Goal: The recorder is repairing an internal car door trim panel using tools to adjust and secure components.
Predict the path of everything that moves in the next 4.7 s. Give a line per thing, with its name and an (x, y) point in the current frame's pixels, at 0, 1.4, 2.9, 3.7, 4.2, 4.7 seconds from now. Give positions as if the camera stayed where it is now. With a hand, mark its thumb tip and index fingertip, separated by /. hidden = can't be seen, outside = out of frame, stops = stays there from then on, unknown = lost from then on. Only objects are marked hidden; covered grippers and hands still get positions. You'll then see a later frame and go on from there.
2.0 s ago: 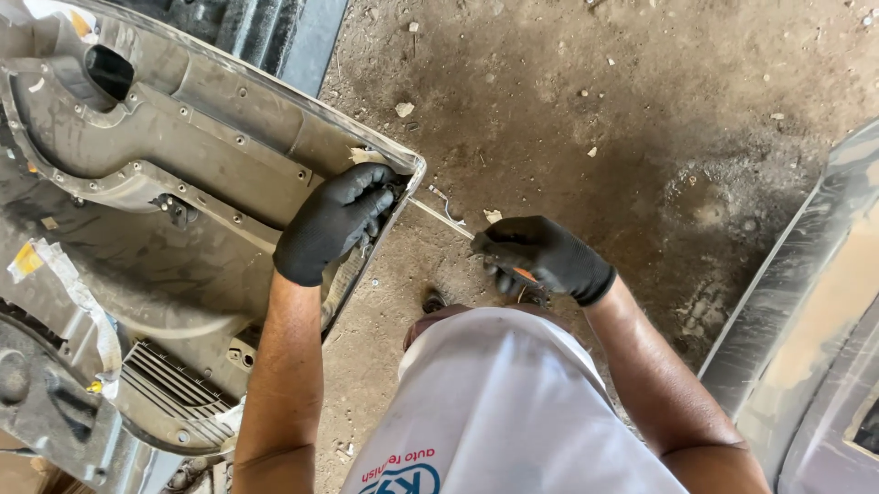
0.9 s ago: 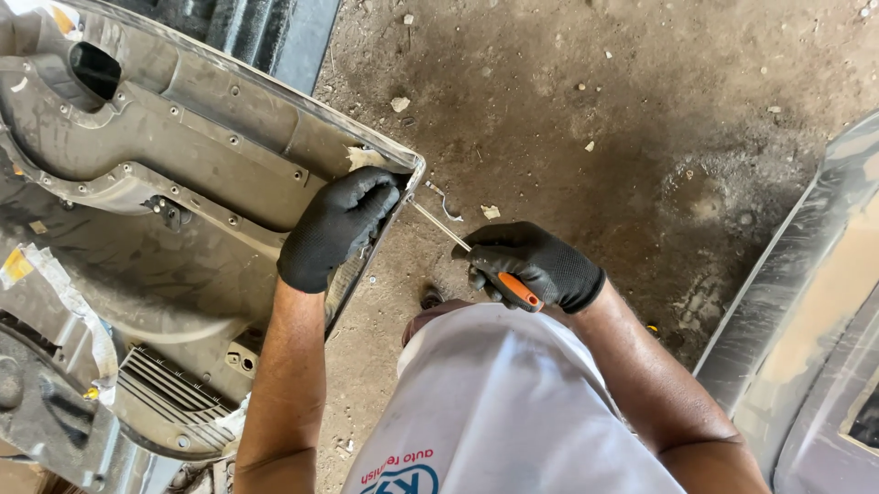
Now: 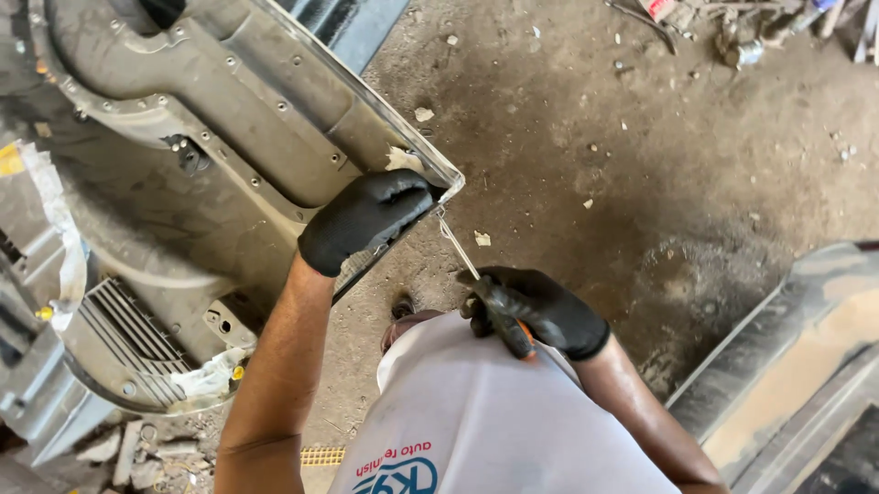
orange and black screwdriver: (483, 284) (473, 306) (489, 254) (499, 250) (496, 255) (496, 257)
left hand: (428, 200)/(435, 191) (431, 200)/(437, 190) (436, 195)/(430, 171) (429, 192)/(416, 175) stops
right hand: (492, 292)/(465, 283) (473, 322)/(468, 283) (505, 276)/(484, 263) (508, 270)/(512, 242) (500, 269)/(508, 240) (506, 277)/(509, 243)

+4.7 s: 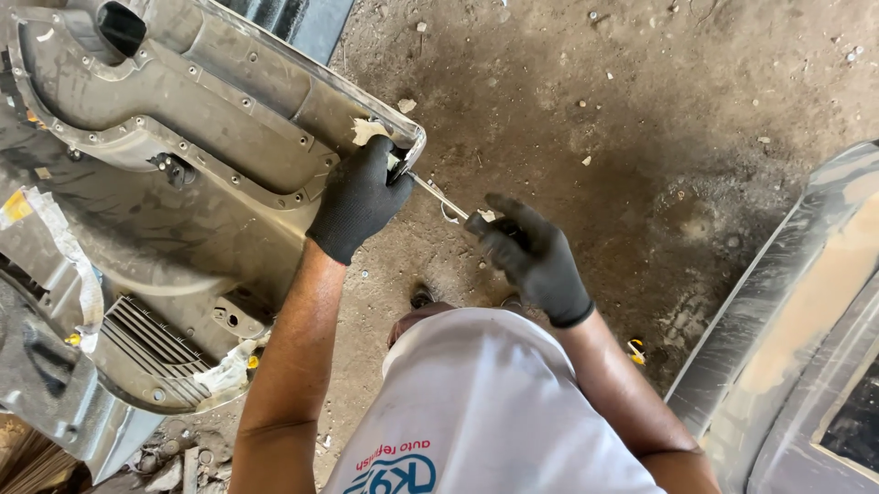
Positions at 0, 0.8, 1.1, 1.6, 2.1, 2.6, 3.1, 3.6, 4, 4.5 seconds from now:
orange and black screwdriver: (475, 224) (480, 220) (474, 230) (483, 223) (487, 219) (483, 229) (471, 213) (463, 193) stops
small white square clip: (393, 162) (394, 164) (395, 162) (399, 165) (400, 165) (402, 169) (406, 169) (418, 171) stops
left hand: (408, 174)/(392, 158) (409, 177)/(394, 158) (412, 177)/(398, 159) (416, 177)/(398, 162) (420, 179)/(400, 163) (421, 181)/(402, 165) (425, 185)/(410, 164) (412, 176)/(420, 159) (421, 147)/(422, 149) (419, 159)/(430, 149)
right hand: (487, 241)/(487, 208) (485, 240)/(489, 208) (481, 251)/(477, 226) (485, 238)/(481, 221) (484, 235)/(488, 221) (470, 233)/(479, 209) (442, 201)/(446, 194) (430, 184)/(436, 182) (433, 185)/(441, 176) (437, 180)/(444, 177)

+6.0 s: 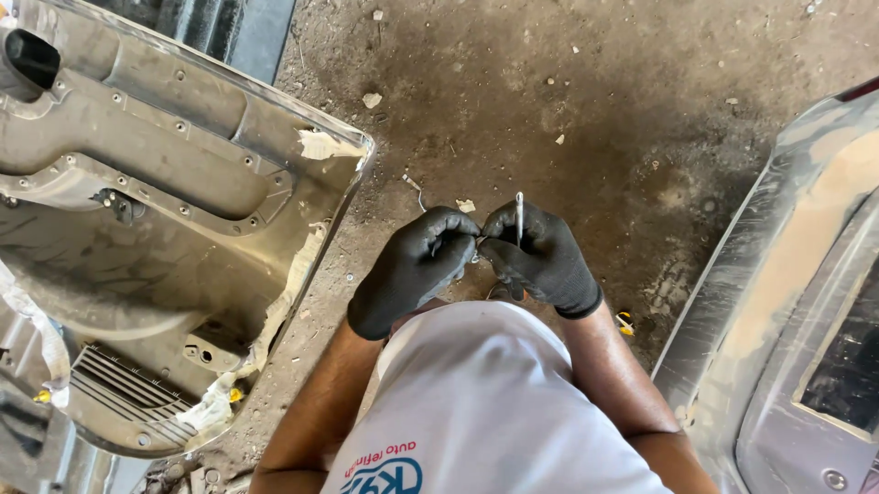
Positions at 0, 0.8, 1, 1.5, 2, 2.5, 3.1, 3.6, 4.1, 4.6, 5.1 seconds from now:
orange and black screwdriver: (519, 244) (539, 237) (537, 242) (521, 248) (509, 259) (510, 260) (501, 252) (495, 250) (479, 252) (469, 248) (463, 248)
small white square clip: (474, 255) (488, 253) (482, 255) (458, 250) (453, 247) (458, 253) (458, 243) (454, 250) hidden hidden hidden
small metal screw with washer: (479, 239) (492, 234) (486, 236) (478, 247) (469, 255) (468, 255) (467, 236) (464, 243) (444, 253) (442, 252) hidden
left hand: (470, 245)/(475, 236) (477, 233)/(484, 230) (470, 236)/(479, 232) (443, 236)/(460, 234) (438, 240)/(446, 230) (448, 256)/(451, 244) (452, 257)/(445, 249) (446, 259)/(439, 258) (433, 268)/(422, 260) (428, 265)/(420, 258) (421, 270)/(417, 251)
right hand: (486, 249)/(490, 238) (508, 236)/(498, 227) (504, 241)/(492, 229) (487, 245)/(482, 233) (478, 259)/(475, 249) (477, 258)/(476, 255) (475, 241)/(468, 235) (472, 242)/(461, 243) (454, 243)/(449, 248) (449, 245)/(444, 245) (444, 243)/(439, 252)

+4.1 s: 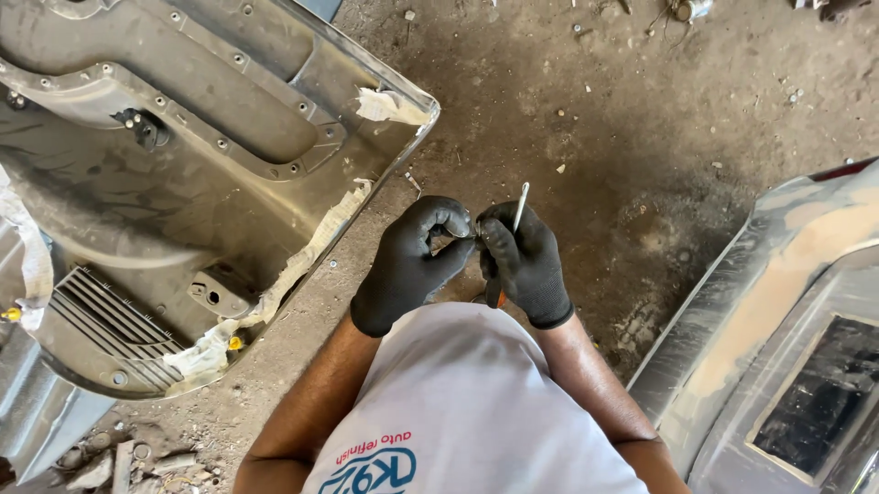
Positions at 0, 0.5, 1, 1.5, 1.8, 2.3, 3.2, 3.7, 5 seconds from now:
orange and black screwdriver: (512, 239) (501, 234) (494, 234) (490, 235) (493, 236) (492, 235) (505, 227) (500, 224) (472, 188)
small metal screw with washer: (475, 235) (472, 234) hidden hidden hidden hidden hidden (465, 214) (446, 164)
left hand: (468, 245)/(461, 234) (462, 242)/(457, 232) (456, 244)/(457, 224) (450, 242)/(446, 221) (451, 242)/(450, 224) (452, 243)/(450, 225) (457, 230)/(460, 212) (460, 230)/(462, 204) (431, 161)/(441, 142)
right hand: (490, 225)/(482, 231) (483, 228)/(477, 227) (477, 225)/(469, 234) (469, 227)/(463, 230) (468, 230)/(464, 232) (469, 228)/(464, 229) (476, 222)/(473, 216) (474, 216)/(469, 210) (451, 169)/(451, 170)

